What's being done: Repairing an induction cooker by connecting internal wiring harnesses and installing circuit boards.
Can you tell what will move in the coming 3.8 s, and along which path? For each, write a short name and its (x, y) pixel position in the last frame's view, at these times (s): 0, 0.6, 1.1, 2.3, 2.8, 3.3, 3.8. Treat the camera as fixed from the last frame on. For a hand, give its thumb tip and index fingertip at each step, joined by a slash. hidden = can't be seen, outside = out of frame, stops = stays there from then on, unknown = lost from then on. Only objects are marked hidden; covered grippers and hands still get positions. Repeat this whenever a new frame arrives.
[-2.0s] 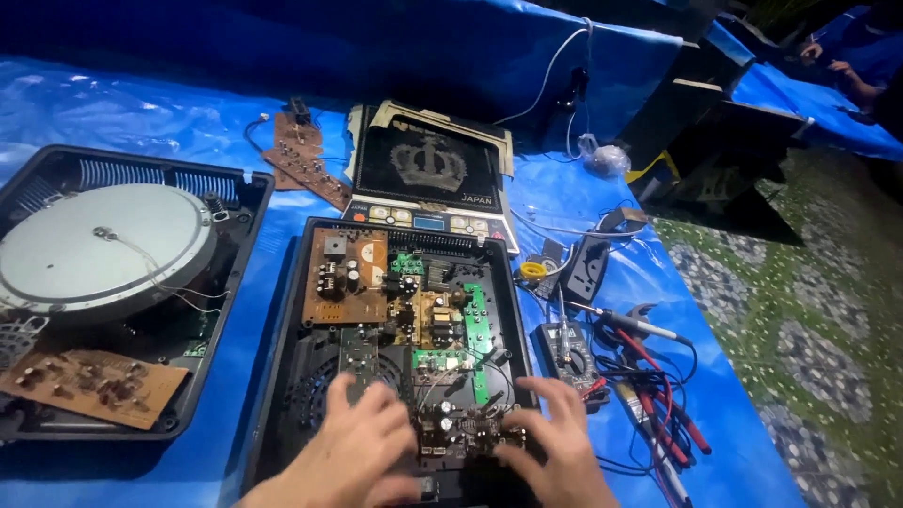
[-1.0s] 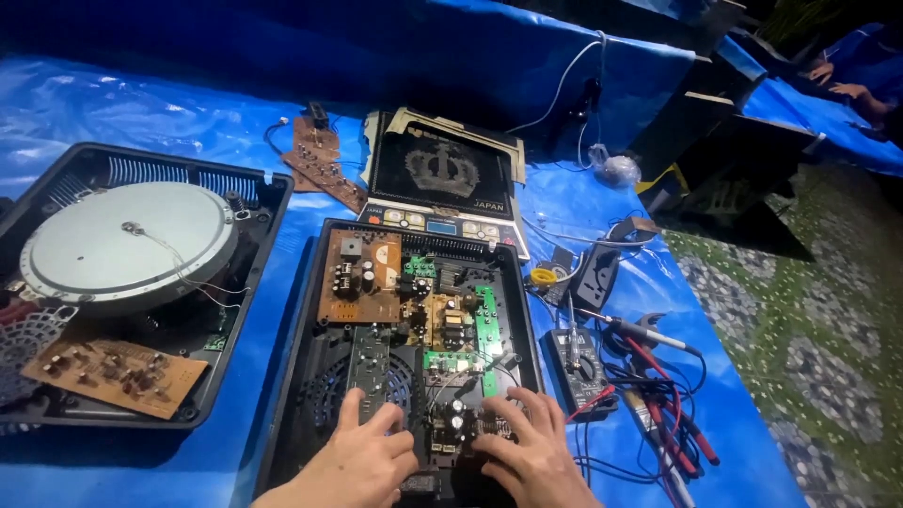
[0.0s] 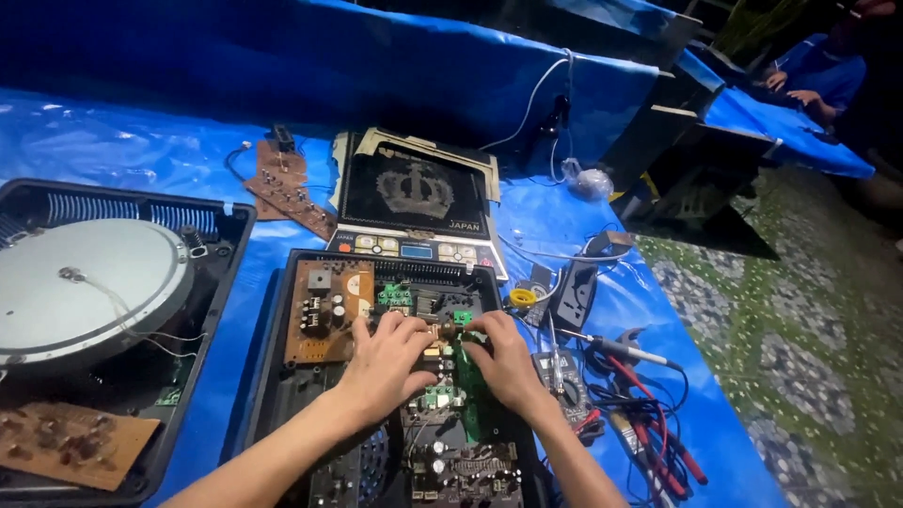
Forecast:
right hand: (464, 346)/(466, 332) (469, 343)/(456, 323) (466, 318)/(456, 314) (463, 321)/(456, 319) (459, 326)/(457, 326) stops

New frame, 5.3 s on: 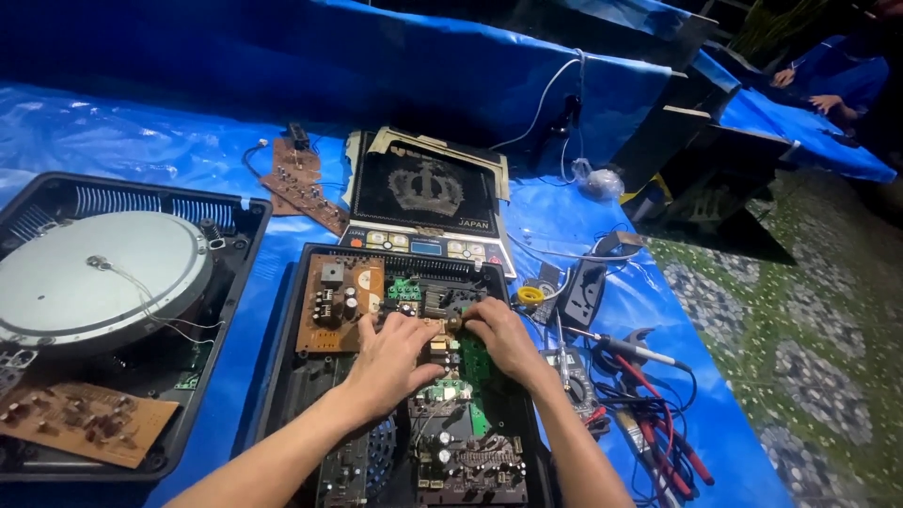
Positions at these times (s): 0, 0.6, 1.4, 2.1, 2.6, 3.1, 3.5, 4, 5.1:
left hand: (438, 371)/(436, 332) (438, 370)/(436, 332) (447, 348)/(451, 319) unknown
right hand: (467, 324)/(465, 317) (466, 327)/(465, 316) (467, 324)/(466, 308) (471, 324)/(470, 312) (473, 324)/(473, 312) (472, 320)/(471, 306) (483, 315)/(474, 306) (477, 322)/(472, 321) (472, 331)/(471, 322)

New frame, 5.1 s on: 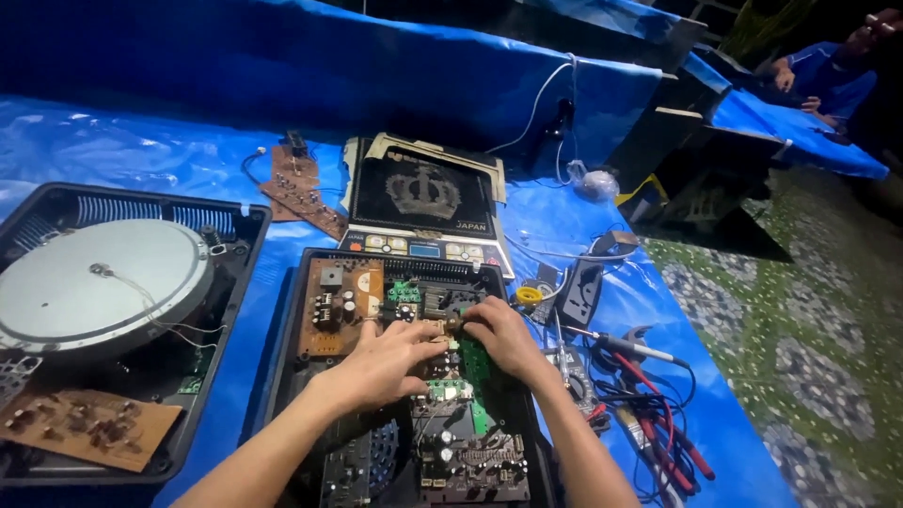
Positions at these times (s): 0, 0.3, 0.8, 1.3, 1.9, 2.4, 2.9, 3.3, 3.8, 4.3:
left hand: (421, 391)/(439, 349) (421, 391)/(439, 348) (422, 392)/(439, 349) (423, 393)/(440, 349) (422, 396)/(441, 350) (422, 397)/(442, 349) (420, 398)/(440, 350) (421, 394)/(441, 347) (414, 407)/(414, 390) (417, 414)/(418, 393)
right hand: (466, 327)/(464, 319) (466, 327)/(464, 317) (466, 324)/(464, 320) (464, 323)/(464, 321) (466, 329)/(465, 320) (465, 330)/(464, 320) (463, 330)/(464, 319) (469, 325)/(468, 313) (507, 360)/(504, 358) (502, 387)/(509, 384)

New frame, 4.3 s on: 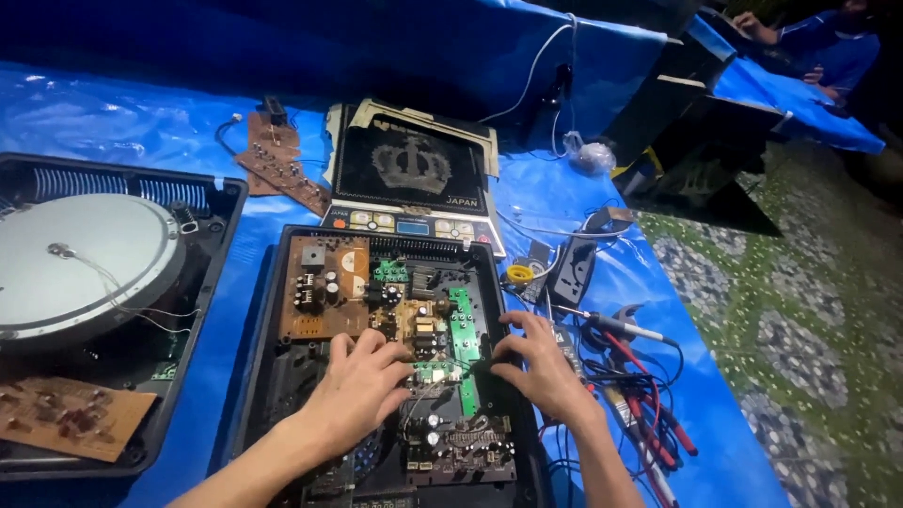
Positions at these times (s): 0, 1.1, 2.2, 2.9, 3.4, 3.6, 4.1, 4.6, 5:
small yellow circuit board with transformer: (416, 327) (416, 327) (416, 327) (416, 327) (416, 327) (416, 327) (393, 324) (397, 325) (410, 328)
left hand: (406, 396)/(408, 375) (412, 398)/(406, 382) (317, 387)/(315, 369) (326, 401)/(324, 369) (326, 401)/(328, 375) (325, 399)/(328, 375) (364, 349)/(362, 331) (375, 348)/(367, 336) (375, 350)/(364, 340)
right hand: (493, 368)/(500, 365) (458, 383)/(455, 376) (388, 393)/(385, 384) (380, 408)/(372, 399) (376, 418)/(356, 409) (377, 414)/(356, 408) (404, 336)/(397, 328) (405, 343)/(398, 332) (468, 297)/(462, 289)

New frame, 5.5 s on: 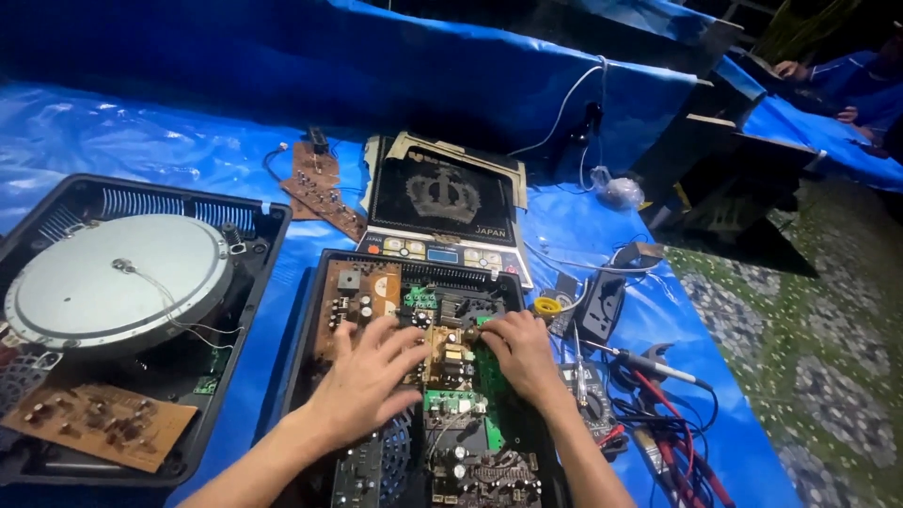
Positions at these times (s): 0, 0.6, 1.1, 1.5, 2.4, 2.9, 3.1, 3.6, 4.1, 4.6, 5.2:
left hand: (421, 401)/(432, 351) (439, 423)/(455, 362) (437, 423)/(452, 363) (438, 422)/(453, 364) (443, 426)/(457, 365) (444, 429)/(457, 365) stops

